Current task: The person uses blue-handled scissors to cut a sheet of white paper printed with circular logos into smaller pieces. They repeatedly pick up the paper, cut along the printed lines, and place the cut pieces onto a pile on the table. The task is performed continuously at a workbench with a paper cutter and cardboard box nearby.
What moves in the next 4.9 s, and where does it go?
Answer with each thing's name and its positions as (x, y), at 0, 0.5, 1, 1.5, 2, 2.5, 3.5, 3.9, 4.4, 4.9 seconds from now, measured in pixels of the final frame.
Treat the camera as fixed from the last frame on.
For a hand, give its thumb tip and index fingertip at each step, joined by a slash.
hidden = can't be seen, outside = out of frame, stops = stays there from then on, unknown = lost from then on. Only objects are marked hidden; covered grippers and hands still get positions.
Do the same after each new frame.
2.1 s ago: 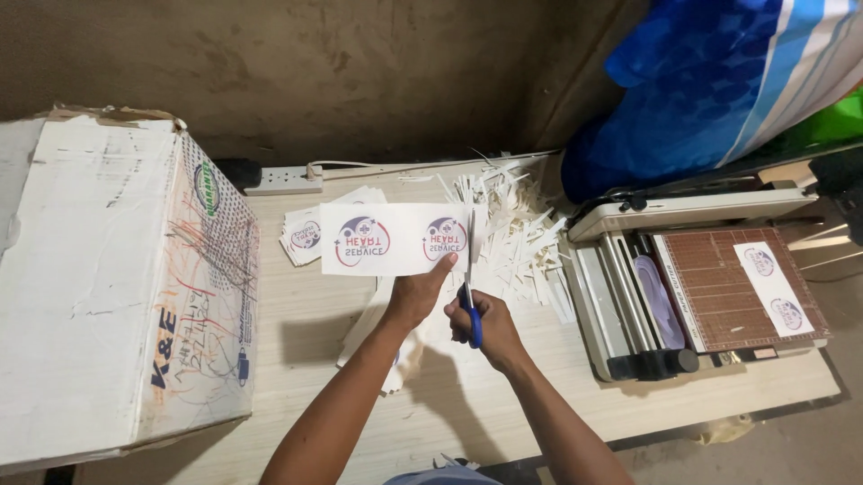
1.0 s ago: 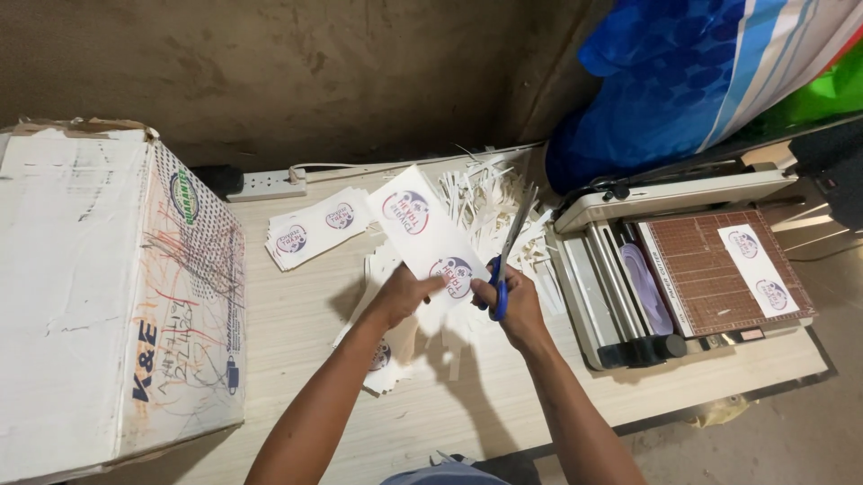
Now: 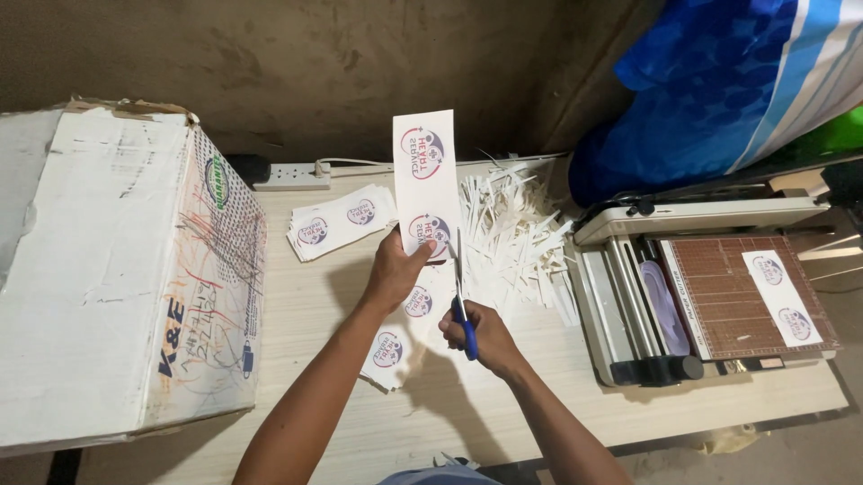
blue-handled scissors: (460, 295) (463, 292) (462, 285) (467, 283) (474, 281) (473, 287) (485, 285) (519, 257) (524, 261) (471, 292)
white paper strip with two logos: (426, 193) (431, 189) (433, 194) (440, 210) (449, 229) (448, 245) (460, 273) (461, 292) (432, 265) (387, 258)
left hand: (434, 241)/(430, 228) (438, 239)/(436, 227) (441, 245)/(440, 235) (444, 260)/(442, 250) (449, 277)/(446, 264) (451, 293)/(449, 280) (460, 321)/(460, 297) (451, 334)/(452, 310) (375, 267)/(394, 258) (439, 262)/(441, 258)
right hand: (440, 322)/(445, 326) (444, 316)/(452, 327) (442, 312)/(451, 321) (445, 307)/(452, 315) (451, 307)/(458, 316) (448, 305)/(451, 319) (462, 294)/(462, 299) (494, 267)/(493, 275) (492, 281)/(498, 279) (450, 317)/(451, 315)

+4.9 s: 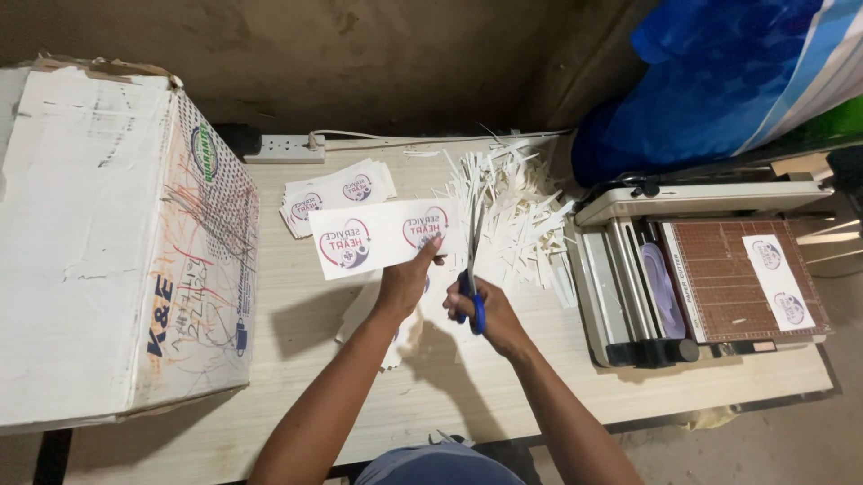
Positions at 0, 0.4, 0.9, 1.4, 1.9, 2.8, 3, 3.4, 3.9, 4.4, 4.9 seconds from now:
blue-handled scissors: (471, 271) (458, 280) (458, 281) (464, 276) (469, 273) (465, 282) (455, 290) (456, 285) stops
white paper strip with two logos: (384, 234) (386, 227) (388, 225) (396, 234) (398, 232) (424, 190) (420, 180) (426, 180) stops
left hand: (439, 239)/(440, 235) (441, 231)/(438, 222) (442, 230)/(442, 222) (449, 243)/(445, 233) (448, 244)/(447, 240) (437, 240)/(429, 230) (432, 230)/(427, 222) stops
right hand: (449, 296)/(450, 294) (436, 309)/(441, 312) (438, 303)/(448, 316) (440, 301)/(450, 311) (445, 296)/(455, 306) (444, 309)/(447, 310) (436, 319)/(441, 322) (437, 311)/(444, 318) (437, 316)/(442, 319) (438, 309)/(444, 316) (437, 306)/(446, 320)

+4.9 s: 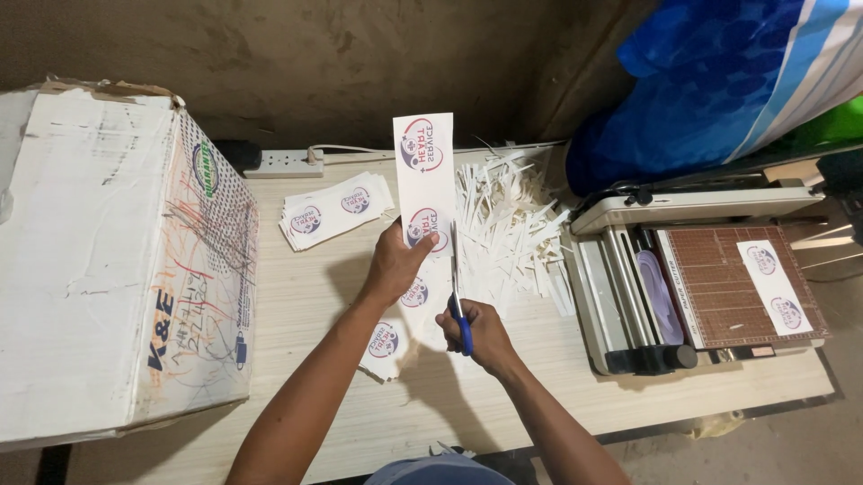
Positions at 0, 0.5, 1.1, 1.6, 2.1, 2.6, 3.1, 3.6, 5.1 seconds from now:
blue-handled scissors: (456, 291) (464, 282) (464, 281) (472, 277) (473, 274) (472, 270) (492, 273) (490, 304) (484, 302)
white paper strip with two logos: (426, 186) (441, 201) (439, 206) (448, 225) (446, 241) (444, 236) (443, 251) (427, 303) (333, 208)
left hand: (436, 235)/(433, 229) (449, 253)/(441, 243) (448, 256)/(444, 240) (453, 275)/(446, 261) (453, 290)/(451, 280) (450, 294)/(453, 285) (458, 302)/(452, 292) (393, 294)/(392, 290) (413, 338)/(402, 311)
right hand: (437, 315)/(446, 328) (442, 305)/(450, 313) (442, 305)/(452, 317) (447, 291)/(455, 308) (450, 286)/(450, 292) (450, 279)/(452, 288) (472, 285)/(471, 294) (478, 323)/(481, 320) (483, 324)/(493, 322)

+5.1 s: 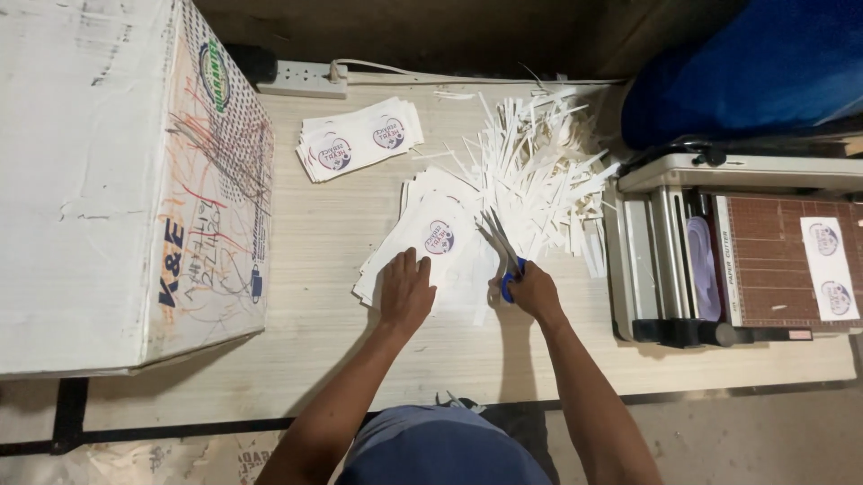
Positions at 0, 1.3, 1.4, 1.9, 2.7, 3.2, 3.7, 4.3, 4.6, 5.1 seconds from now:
blue-handled scissors: (510, 256) (510, 256) (512, 254) (456, 206) (476, 200) (518, 225) (503, 226) (468, 247) (473, 244) (485, 246)
white paper strip with two logos: (422, 260) (423, 268) (425, 269) (414, 269) (413, 262) (438, 228) (412, 213) (388, 189) (399, 187) (420, 186)
left hand: (433, 289)/(424, 260) (416, 273)/(416, 273) (415, 275)/(415, 272) (414, 274)/(416, 266) (428, 277)/(418, 266) (395, 239)/(364, 210) (457, 217)/(454, 204) (451, 187)/(447, 174) (458, 184)/(454, 171) (469, 188)/(467, 183)
right hand: (507, 280)/(517, 278) (497, 279)/(515, 280) (493, 278)/(516, 279) (461, 232)/(467, 218) (452, 223)/(465, 233) (494, 234)/(498, 237) (474, 245)/(474, 249) (442, 277)/(447, 280) (448, 271)/(456, 281) (458, 274)/(465, 281)

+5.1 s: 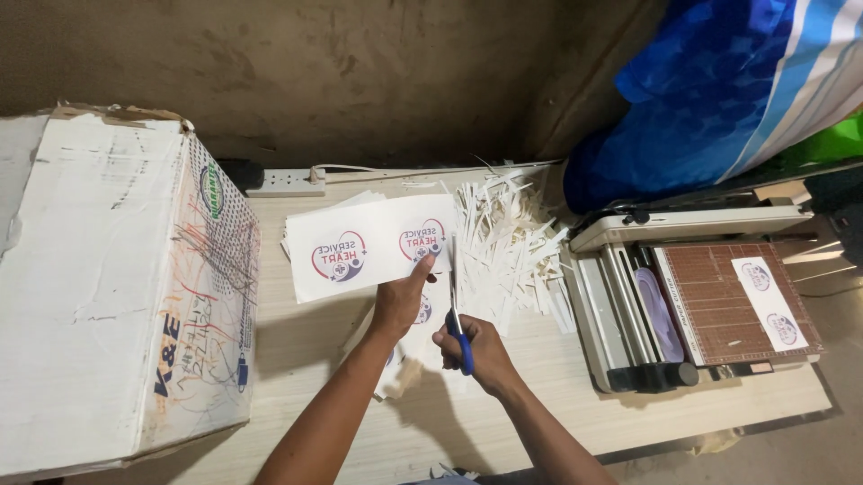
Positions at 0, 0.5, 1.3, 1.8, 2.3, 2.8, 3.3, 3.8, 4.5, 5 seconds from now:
blue-handled scissors: (454, 307) (472, 294) (525, 273) (495, 273) (448, 309) (452, 305) (456, 302) (459, 295) (469, 283) (477, 275)
white paper strip with two logos: (378, 248) (402, 255) (443, 251) (445, 241) (412, 198) (421, 198) (430, 204) (439, 216) (448, 226) (453, 237)
left hand: (434, 258)/(433, 255) (452, 274)/(447, 259) (459, 295)/(463, 272) (451, 289)/(447, 280) (422, 255)/(415, 241) (430, 255)/(425, 243) (435, 262)/(433, 250) (440, 274)/(436, 259) (447, 284)/(444, 266) (458, 292)/(453, 279)
right hand: (433, 334)/(441, 341) (448, 315)/(455, 323) (496, 289)/(497, 299) (469, 292)/(474, 293) (429, 340)/(435, 340) (433, 332)/(440, 340) (435, 327)/(445, 336) (438, 318)/(447, 330) (445, 302)/(450, 313) (452, 289)/(454, 300)

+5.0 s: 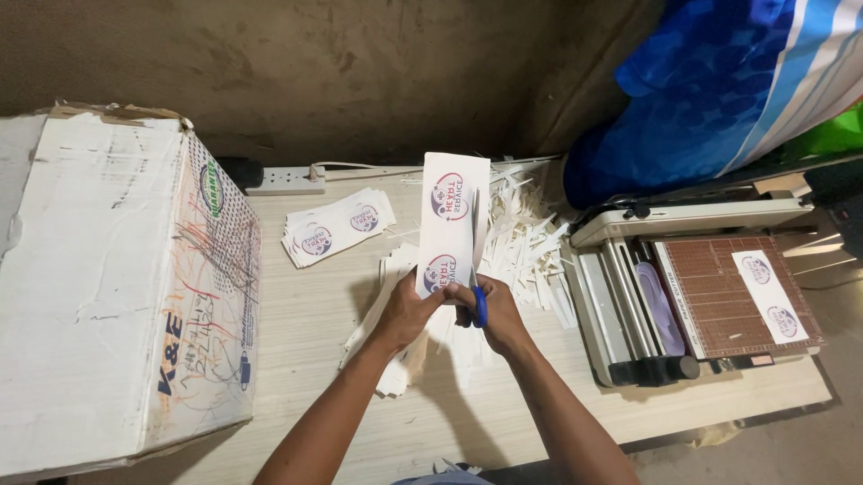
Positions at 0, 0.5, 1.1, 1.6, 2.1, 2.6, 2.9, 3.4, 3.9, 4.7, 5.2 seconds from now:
blue-handled scissors: (475, 269) (486, 266) (500, 267) (553, 238) (502, 262) (450, 316) (444, 303) (449, 301) (463, 293) (469, 278) (439, 308)
white paper strip with two logos: (450, 232) (463, 244) (473, 259) (471, 297) (416, 268) (372, 248) (377, 250) (383, 248) (407, 254) (421, 232) (400, 205)
left hand: (456, 286)/(450, 274) (459, 303)/(457, 285) (475, 312)/(470, 288) (446, 343)/(440, 298) (440, 300)/(438, 282) (417, 252)/(415, 243) (424, 253)/(420, 248) (428, 252)/(426, 246) (447, 268)/(445, 263) (433, 279)/(425, 265) (413, 253)/(409, 240)
right hand: (450, 283)/(452, 295) (461, 278)/(459, 283) (476, 278)/(474, 284) (521, 257)/(525, 256) (474, 282)/(477, 287) (429, 347)/(435, 345) (424, 331)/(430, 336) (429, 326)/(439, 337) (440, 317)/(451, 329) (445, 301)/(448, 304) (420, 337)/(427, 340)

